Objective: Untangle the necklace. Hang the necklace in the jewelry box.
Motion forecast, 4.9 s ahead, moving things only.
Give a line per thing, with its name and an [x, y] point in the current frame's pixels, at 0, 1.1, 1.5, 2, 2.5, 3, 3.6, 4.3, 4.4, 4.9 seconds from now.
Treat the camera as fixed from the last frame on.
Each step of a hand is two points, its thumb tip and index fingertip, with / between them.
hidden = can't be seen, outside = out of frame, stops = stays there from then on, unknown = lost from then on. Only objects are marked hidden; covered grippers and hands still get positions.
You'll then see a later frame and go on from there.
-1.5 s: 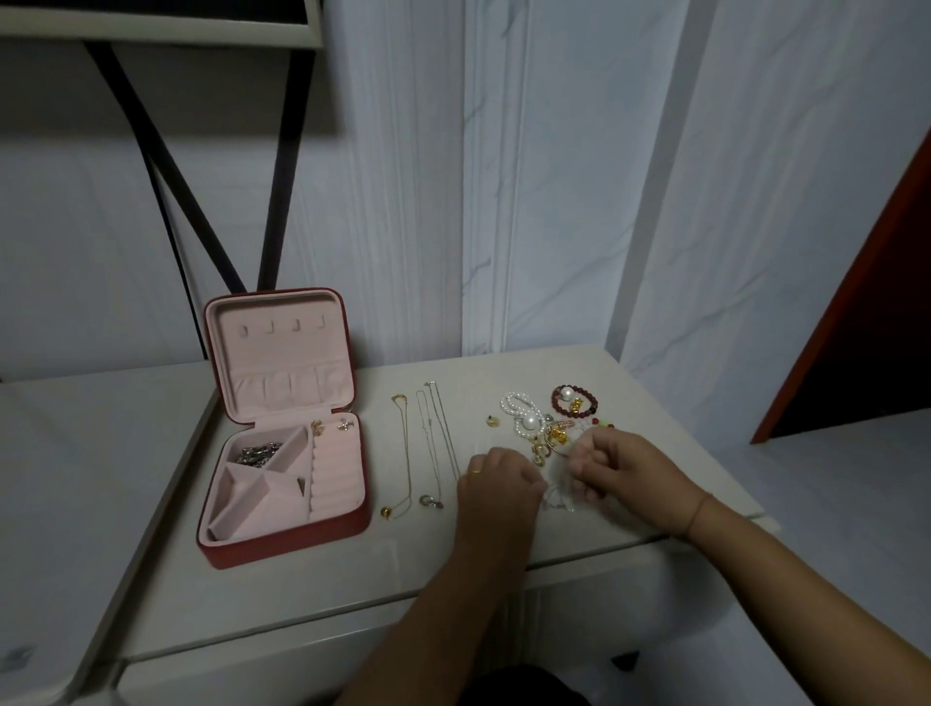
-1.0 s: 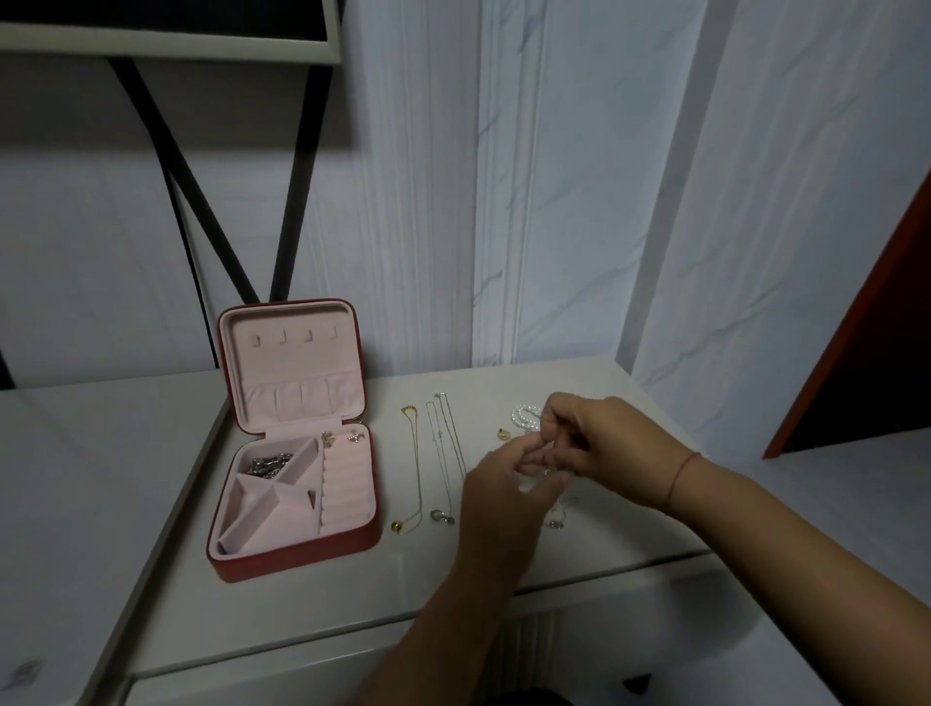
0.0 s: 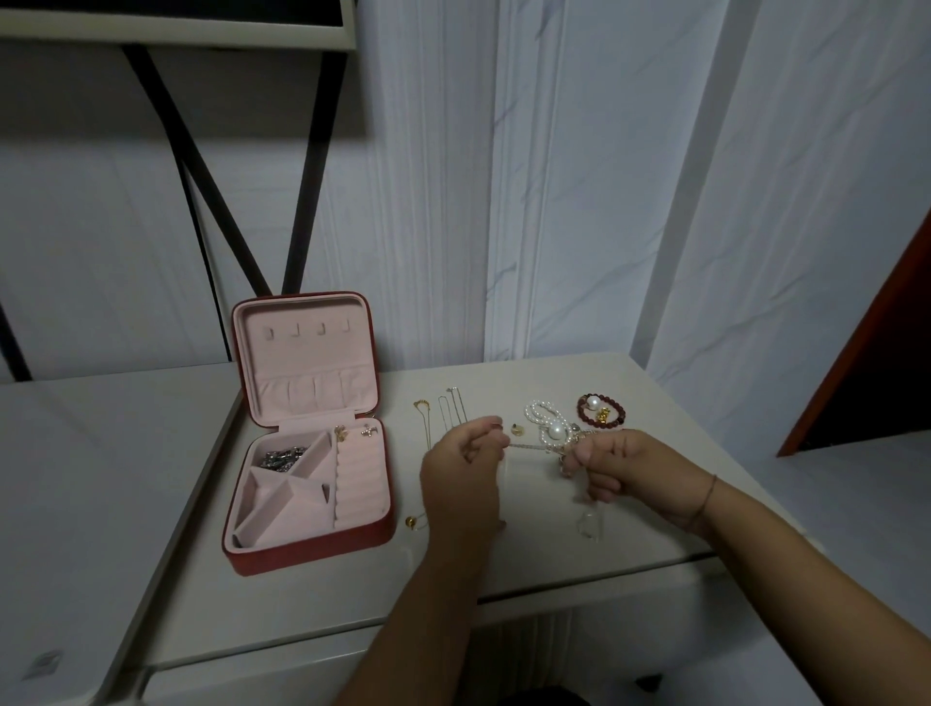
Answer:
gold pendant necklace: [426, 432] [426, 432] [426, 432] [426, 432] [426, 432] [426, 432] [426, 432] [417, 456] [383, 445] [262, 375]
silver chain necklace with small charm: [550, 450] [513, 443] [492, 434] [483, 439] [482, 436] [377, 370] stops
left hand: [494, 433]/[495, 411] [544, 498]/[526, 495] [545, 576]/[533, 551] [525, 562]/[522, 586] [539, 535]/[543, 532] [299, 508]/[305, 489] [288, 481]/[303, 463] [321, 441]/[337, 424] [319, 410]/[327, 390] [282, 351]/[284, 344]
right hand: [571, 448]/[566, 470] [509, 365]/[515, 378] [478, 388]/[490, 390] [471, 379]/[492, 375] [475, 369]/[493, 371] [406, 469]/[416, 469] [419, 401]/[435, 409] [409, 383]/[409, 399] [373, 375]/[374, 385] [279, 346]/[269, 338]

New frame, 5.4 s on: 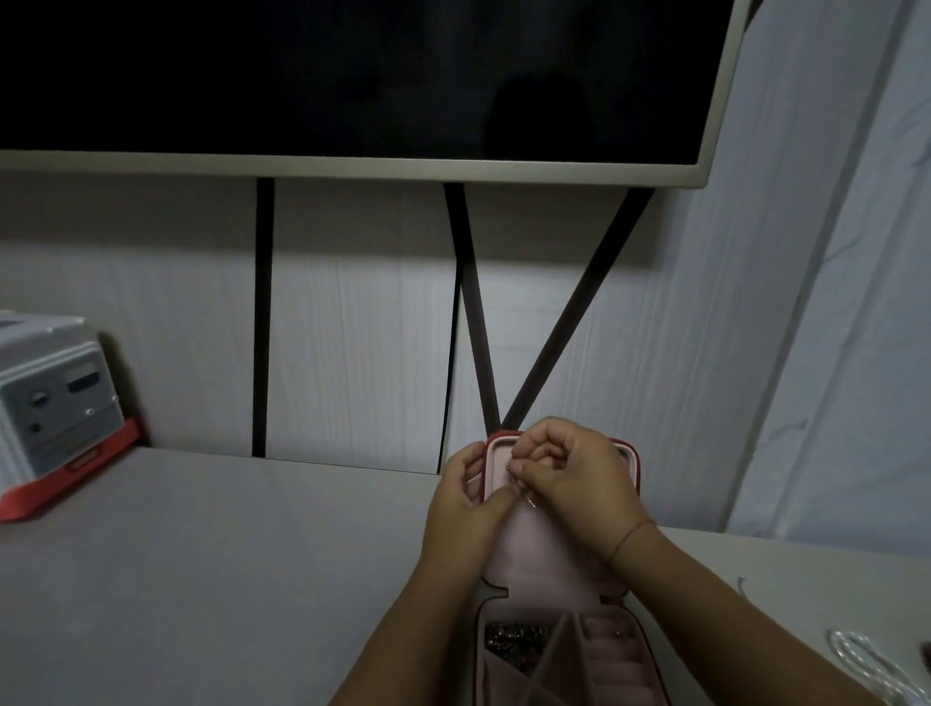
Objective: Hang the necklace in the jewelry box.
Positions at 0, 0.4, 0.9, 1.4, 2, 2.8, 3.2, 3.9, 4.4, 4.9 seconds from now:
red jewelry box with pink lining: [560, 590] [560, 589] [560, 589] [559, 589] [560, 597] [566, 612] stops
gold pendant necklace: [529, 498] [513, 482] [515, 475] [517, 469] [528, 502] [563, 525] [567, 521] [507, 502] [512, 489] [512, 489]
left hand: [516, 480]/[493, 438] [513, 476]/[497, 446] [518, 478]/[507, 452] [514, 465]/[509, 449] [501, 468]/[503, 455] [527, 561]/[527, 521] [528, 527]/[528, 525] [526, 548]/[526, 551] [548, 536]/[542, 526] [646, 565]/[634, 570]
right hand: [514, 460]/[512, 457] [512, 458]/[504, 459] [504, 465]/[501, 463] [530, 459]/[529, 456] [538, 512]/[534, 499] [614, 595]/[628, 627] [656, 598]/[655, 623] [534, 483]/[521, 481] [677, 534]/[671, 537] [687, 574]/[708, 594]

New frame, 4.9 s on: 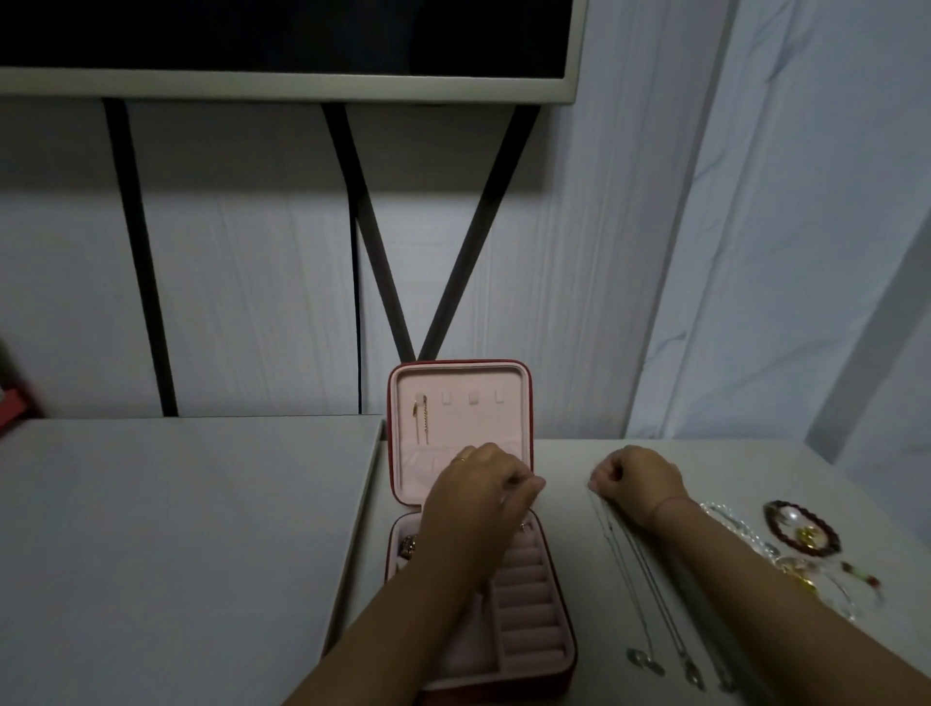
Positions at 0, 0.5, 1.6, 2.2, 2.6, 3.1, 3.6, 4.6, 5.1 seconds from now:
fine silver necklace with round pendant: [623, 575] [623, 578] [457, 449] [447, 437] [450, 424] [474, 446] [466, 437] [448, 427] [448, 416]
left hand: [536, 466]/[528, 472] [554, 483]/[552, 487] [439, 401]/[435, 413] [433, 388]/[430, 401] [440, 429]/[433, 438] [456, 456]/[435, 433] [456, 447]/[438, 451] [422, 430]/[434, 444] [451, 440]/[447, 437]
right hand: [587, 476]/[602, 489] [599, 469]/[599, 484] [470, 408]/[474, 421] [468, 381]/[471, 401] [453, 446]/[453, 452] [504, 502]/[511, 522] [507, 459]/[502, 478] [454, 419]/[446, 415] [600, 449]/[603, 456]

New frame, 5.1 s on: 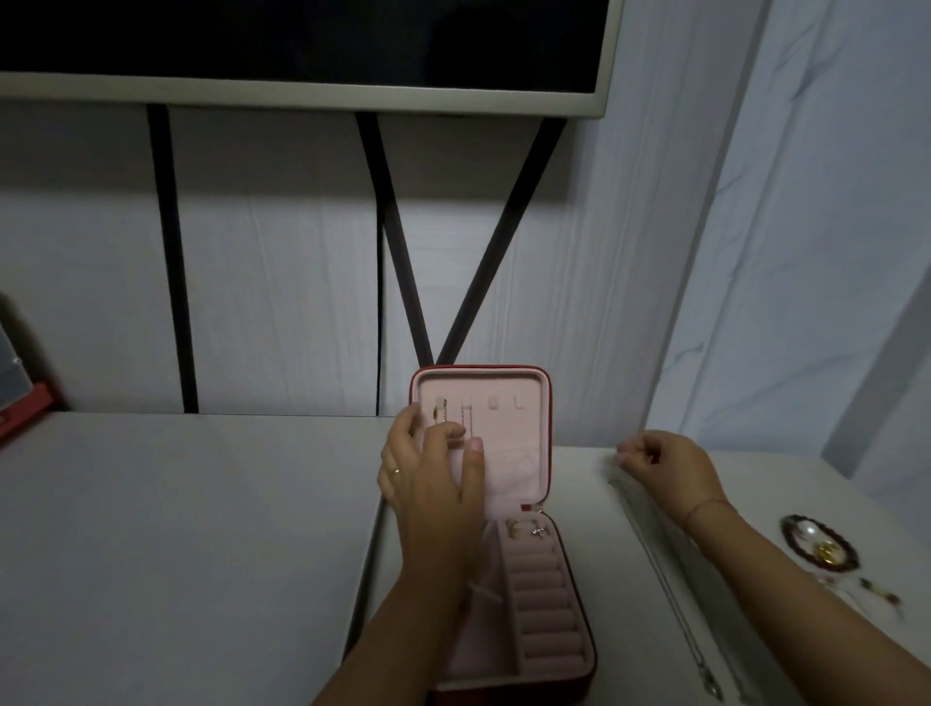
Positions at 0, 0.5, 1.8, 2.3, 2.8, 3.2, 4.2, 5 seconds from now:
dark silver necklace with oval pendant: [663, 579] [663, 582] [572, 545] [478, 464] [483, 429] [489, 428] [510, 449] [488, 432]
left hand: [474, 442]/[468, 440] [501, 465]/[502, 482] [546, 461]/[549, 450] [466, 417]/[465, 427] [467, 395]/[453, 404] [485, 413]/[470, 429] [463, 467]/[465, 448] [470, 461]/[474, 458]
right hand: [617, 457]/[620, 464] [625, 473]/[628, 486] [535, 455]/[544, 474] [494, 425]/[496, 434] [505, 378]/[512, 399] [503, 407]/[510, 425] [521, 503]/[526, 515] [507, 395]/[497, 403]

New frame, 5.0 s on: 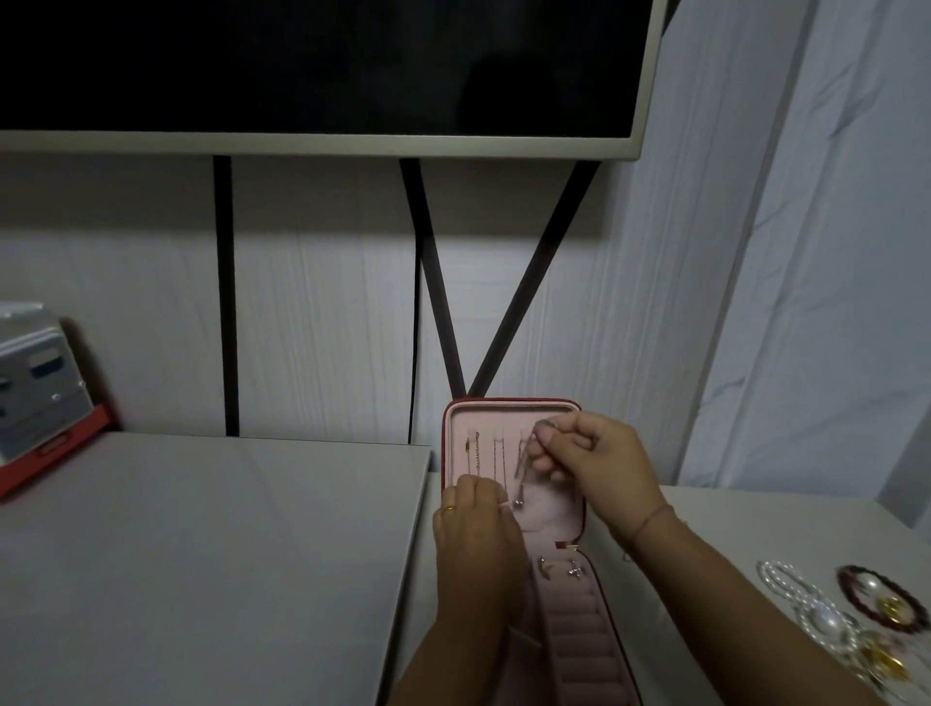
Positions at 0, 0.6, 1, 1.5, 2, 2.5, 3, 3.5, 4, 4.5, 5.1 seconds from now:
silver chain necklace with small charm: [698, 557] [698, 557] [698, 557] [698, 557] [756, 637] [759, 642] [644, 578] [603, 554] [556, 473] [546, 450] [549, 436]
left hand: [503, 494]/[507, 491] [504, 504]/[504, 492] [514, 509]/[508, 484] [520, 514]/[520, 499] [520, 510]/[519, 492] [519, 511]/[524, 500] [592, 502]/[591, 490] [554, 488]/[571, 489] [530, 447]/[523, 451] [523, 432]/[517, 444] [531, 424]/[526, 440]
right hand: [542, 429]/[532, 437] [539, 464]/[526, 456] [673, 518]/[695, 532] [689, 511]/[689, 523] [677, 505]/[698, 531] [667, 505]/[677, 527] [573, 474]/[576, 502] [577, 467]/[568, 491] [562, 448]/[567, 454] [560, 421]/[569, 437] [567, 424]/[574, 444]

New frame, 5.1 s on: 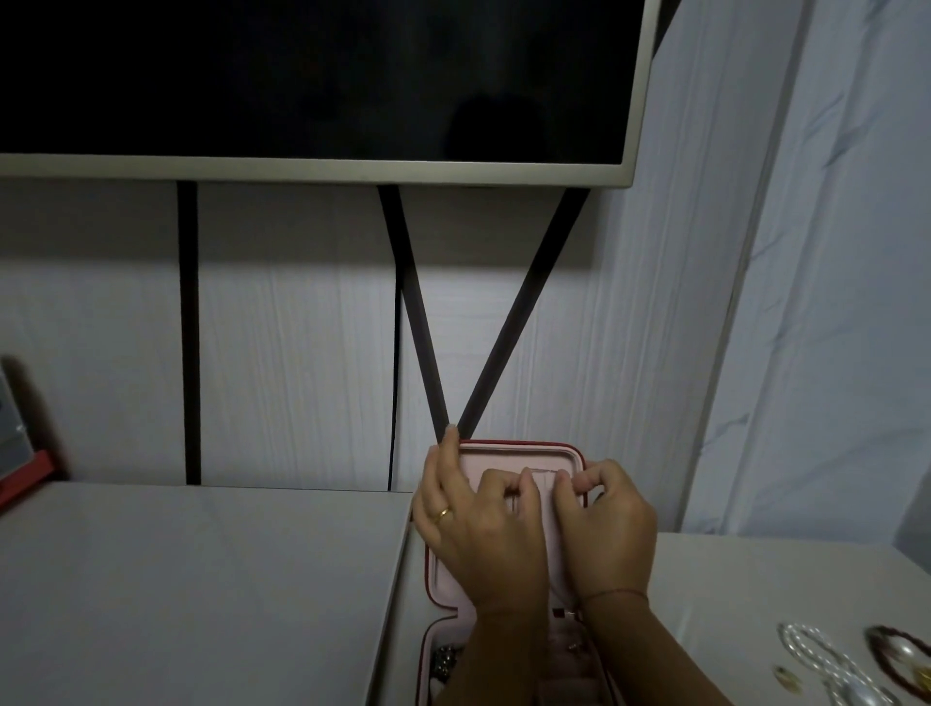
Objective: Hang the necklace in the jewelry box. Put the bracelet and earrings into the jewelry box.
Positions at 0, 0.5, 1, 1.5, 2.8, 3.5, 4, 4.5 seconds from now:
red jewelry box with pink lining: [512, 603] [512, 603] [512, 603] [512, 603] [512, 603] [509, 613] [585, 616] [631, 618]
silver chain necklace with small charm: [544, 495] [546, 495] [548, 520] [578, 542] [545, 506] [623, 495] stops
left hand: [522, 471]/[518, 490] [528, 498]/[524, 514] [555, 550]/[562, 551] [529, 560]/[528, 528] [519, 572]/[529, 561] [446, 702]/[483, 666] outside/[551, 640] outside/[616, 645]
right hand: [562, 470]/[570, 495] [562, 498]/[575, 520] [537, 605]/[555, 637] [632, 640]/[635, 664] [574, 499]/[558, 487] [598, 674]/[585, 645] [708, 704]/[681, 676] [774, 698]/[749, 679]

